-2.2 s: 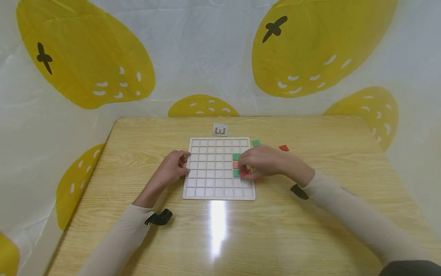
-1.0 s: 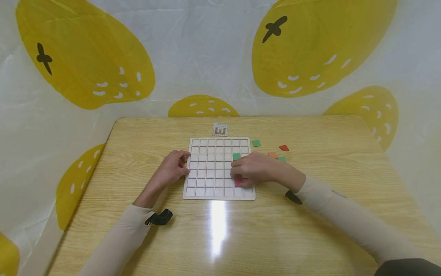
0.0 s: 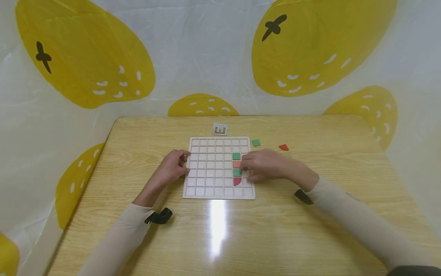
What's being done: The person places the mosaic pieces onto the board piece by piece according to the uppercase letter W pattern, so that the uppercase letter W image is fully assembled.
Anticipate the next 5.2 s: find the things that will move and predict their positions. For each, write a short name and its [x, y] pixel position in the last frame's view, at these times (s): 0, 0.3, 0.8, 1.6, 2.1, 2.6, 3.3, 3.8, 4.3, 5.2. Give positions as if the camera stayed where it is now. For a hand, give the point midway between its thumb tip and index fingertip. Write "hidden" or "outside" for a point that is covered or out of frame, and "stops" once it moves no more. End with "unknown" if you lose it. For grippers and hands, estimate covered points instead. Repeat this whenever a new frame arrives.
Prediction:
green square tile: hidden hidden hidden hidden hidden [273, 165] [271, 167] [269, 168] [267, 166] [256, 165]
right hand: [249, 178] [255, 176] [260, 177] [265, 176] [268, 173] [277, 170] [277, 169] [275, 171] [273, 168] [261, 169]

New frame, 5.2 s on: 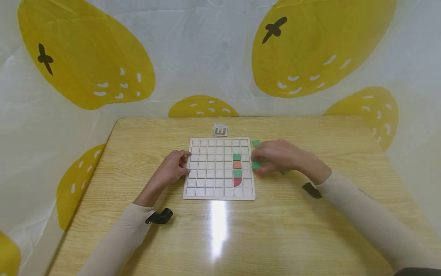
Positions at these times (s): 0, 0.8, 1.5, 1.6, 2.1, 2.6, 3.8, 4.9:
green square tile: [256, 165] [245, 165] [237, 166] [235, 167] [230, 173] [229, 176] [228, 182] [228, 182]
right hand: [261, 169] [250, 168] [241, 169] [240, 170] [235, 175] [233, 179] [233, 184] [254, 176]

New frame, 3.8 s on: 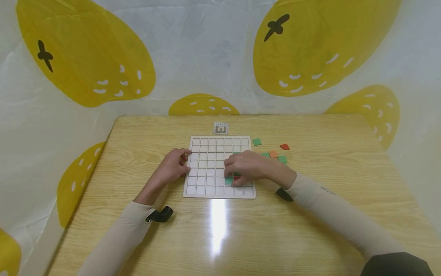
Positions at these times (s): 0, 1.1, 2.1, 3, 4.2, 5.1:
orange square tile: hidden hidden [261, 172] [262, 171] [249, 167] [234, 171]
right hand: [234, 183] [254, 175] [267, 173] [268, 173] [254, 168] [239, 173]

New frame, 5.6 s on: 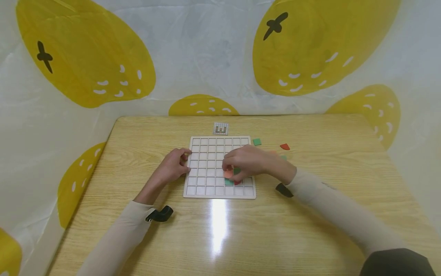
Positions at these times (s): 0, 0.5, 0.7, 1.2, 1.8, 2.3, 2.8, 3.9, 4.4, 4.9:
orange square tile: [228, 174] [222, 178] [221, 179] stops
right hand: [233, 177] [227, 179] [226, 180] [225, 181] [232, 178] [247, 171] [264, 164] [271, 156] stops

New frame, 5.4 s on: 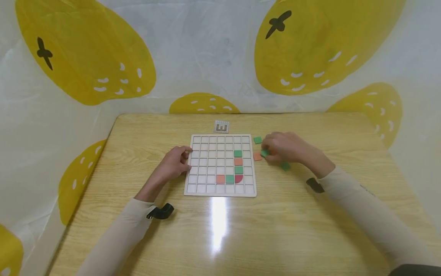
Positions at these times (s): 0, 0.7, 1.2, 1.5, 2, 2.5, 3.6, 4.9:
green square tile: [265, 153] [252, 152] [240, 155] [236, 157] [226, 163] [221, 168] stops
right hand: [272, 155] [256, 155] [246, 157] [240, 161] [233, 164] [226, 169] [229, 169] [255, 162]

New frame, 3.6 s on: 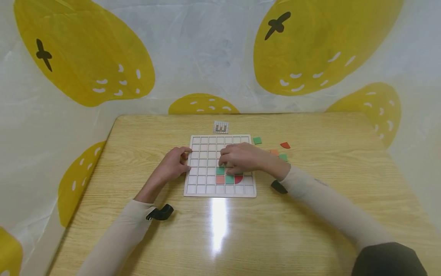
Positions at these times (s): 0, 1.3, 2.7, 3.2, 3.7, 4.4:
right hand: [229, 170] [255, 162] [264, 159] stops

